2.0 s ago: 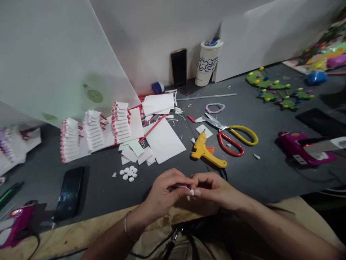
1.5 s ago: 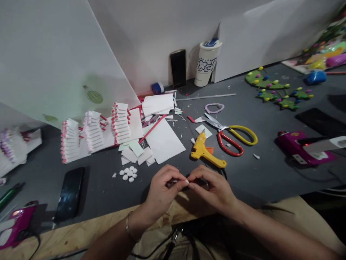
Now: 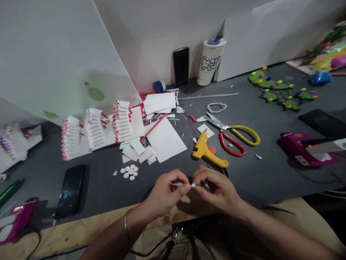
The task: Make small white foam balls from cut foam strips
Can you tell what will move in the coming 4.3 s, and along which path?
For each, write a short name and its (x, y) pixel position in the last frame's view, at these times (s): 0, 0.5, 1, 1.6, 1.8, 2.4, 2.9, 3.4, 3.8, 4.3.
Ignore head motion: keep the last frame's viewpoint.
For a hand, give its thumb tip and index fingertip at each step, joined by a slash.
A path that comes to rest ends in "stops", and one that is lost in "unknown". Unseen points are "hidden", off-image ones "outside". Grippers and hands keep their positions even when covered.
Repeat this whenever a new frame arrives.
left hand: (191, 186)/(188, 191) (197, 191)/(195, 190) (193, 184)/(187, 184) (190, 184)/(189, 186) (188, 184)/(189, 188) (192, 191)/(195, 188) (190, 179)/(188, 180) (193, 179)/(189, 181) (192, 181)/(187, 187) (191, 185)/(189, 185)
right hand: (194, 186)/(196, 188) (194, 193)/(194, 195) (193, 185)/(191, 185) (195, 181)/(195, 183) (196, 180)/(195, 183) (192, 191)/(192, 193) (189, 179)/(191, 184) (194, 182)/(190, 182) (192, 181)/(191, 183) (197, 185)/(194, 186)

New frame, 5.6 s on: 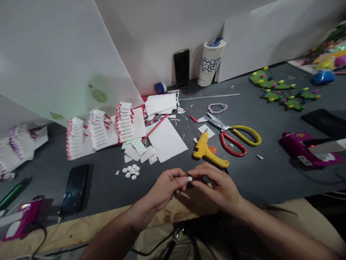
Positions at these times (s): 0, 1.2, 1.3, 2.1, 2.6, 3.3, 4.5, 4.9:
white foam strip rolled into a ball: (190, 178) (192, 183) (192, 183) (190, 181) (193, 185) (194, 189) (195, 187) (193, 184)
left hand: (191, 178)/(186, 185) (194, 183)/(196, 183) (194, 184)/(195, 184) (187, 185)/(191, 183) (189, 189)/(191, 188) (193, 191)/(199, 187) (196, 186)/(195, 188) (194, 183)/(193, 188)
right hand: (193, 183)/(189, 176) (193, 182)/(192, 182) (192, 183)/(191, 181) (193, 186)/(192, 181) (193, 186)/(193, 185) (194, 190)/(198, 179) (194, 186)/(193, 187) (193, 184)/(191, 182)

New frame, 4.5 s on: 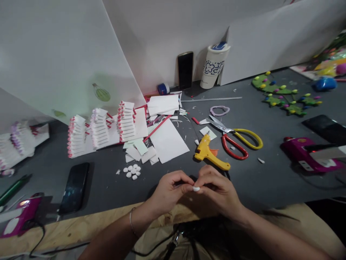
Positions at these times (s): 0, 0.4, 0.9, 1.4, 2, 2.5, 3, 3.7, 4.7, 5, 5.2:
white foam strip rolled into a ball: (196, 188) (195, 185) (191, 178) (192, 181) (193, 181) (194, 186) (189, 177) (196, 189) (182, 170) (168, 162) (170, 163)
left hand: (198, 187)/(196, 189) (196, 185)/(195, 190) (187, 182)/(190, 178) (189, 185)/(191, 183) (188, 184)/(191, 183) (190, 187)/(197, 180) (191, 178)/(190, 178) (196, 188)/(197, 187) (181, 170)/(178, 172) (171, 163)/(172, 159) (171, 165)/(172, 163)
right hand: (196, 187)/(194, 188) (195, 185)/(193, 183) (193, 181)/(192, 178) (193, 183)/(192, 181) (193, 183)/(191, 182) (197, 189)/(202, 177) (196, 183)/(192, 180) (201, 187)/(194, 190) (184, 170)/(183, 174) (170, 162)/(170, 164) (171, 162)/(170, 163)

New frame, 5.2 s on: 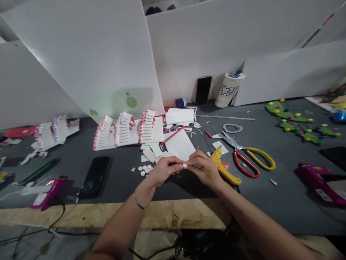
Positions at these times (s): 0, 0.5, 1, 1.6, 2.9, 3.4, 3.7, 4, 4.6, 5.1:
white foam strip rolled into a ball: (184, 165) (184, 161) (187, 163) (187, 164) (187, 163) (188, 164) (189, 166) (189, 169) (190, 170) (186, 166)
left hand: (186, 167)/(185, 166) (183, 162)/(185, 161) (184, 167)/(186, 167) (184, 166)/(186, 164) (186, 165)/(182, 165) (186, 167)/(183, 167) (184, 167)/(186, 169) (187, 168)/(186, 170) (191, 172)/(192, 168) (189, 168)/(185, 166)
right hand: (186, 165)/(185, 166) (187, 164)/(186, 160) (189, 165)/(191, 164) (189, 164)/(189, 164) (190, 167)/(189, 164) (191, 167)/(190, 166) (191, 169)/(192, 168) (191, 172)/(189, 169) (192, 173)/(196, 163) (190, 169)/(188, 165)

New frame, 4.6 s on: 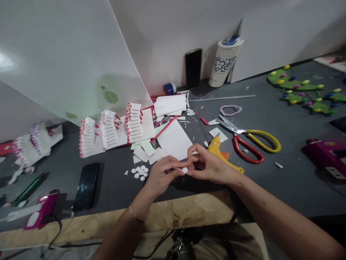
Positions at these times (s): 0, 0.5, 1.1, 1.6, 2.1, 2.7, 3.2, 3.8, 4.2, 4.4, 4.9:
white foam strip rolled into a ball: (185, 170) (180, 166) (182, 164) (183, 162) (184, 166) (184, 171) (180, 165) (182, 164) (183, 165) (183, 163) (176, 163)
left hand: (186, 172)/(188, 167) (183, 169)/(179, 165) (184, 168)/(180, 164) (180, 168)/(182, 169) (181, 169)/(183, 170) (186, 175)/(188, 169) (182, 167)/(180, 164) (183, 167)/(177, 162) (183, 166)/(181, 167) (184, 169)/(183, 165) (181, 167)/(176, 163)
right hand: (187, 174)/(190, 161) (184, 170)/(183, 164) (184, 166)/(186, 164) (185, 166)/(186, 163) (186, 170)/(186, 167) (187, 175)/(192, 163) (183, 167)/(184, 163) (184, 167)/(188, 164) (187, 169)/(185, 170) (191, 170)/(182, 170) (188, 166)/(182, 167)

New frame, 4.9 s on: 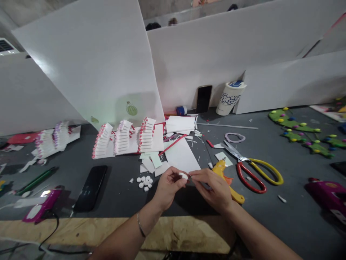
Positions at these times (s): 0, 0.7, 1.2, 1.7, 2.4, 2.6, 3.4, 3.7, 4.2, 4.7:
white foam strip rolled into a ball: (184, 176) (190, 182) (189, 181) (187, 179) (184, 172) (186, 175) stops
yellow hot glue gun: (221, 173) (221, 173) (221, 173) (219, 173) (219, 186) (216, 189) (214, 189) stops
left hand: (189, 181)/(183, 177) (195, 188)/(189, 183) (194, 186)/(188, 181) (190, 183)/(186, 178) (187, 176)/(182, 171) (189, 179)/(185, 174) stops
right hand: (195, 181)/(190, 181) (192, 180)/(191, 182) (204, 167)/(202, 170) (218, 182)/(222, 175) (219, 198)/(210, 197) (216, 202)/(214, 205) (210, 201)/(220, 208) (211, 201)/(219, 208) (210, 201)/(218, 208) (209, 200)/(216, 207)

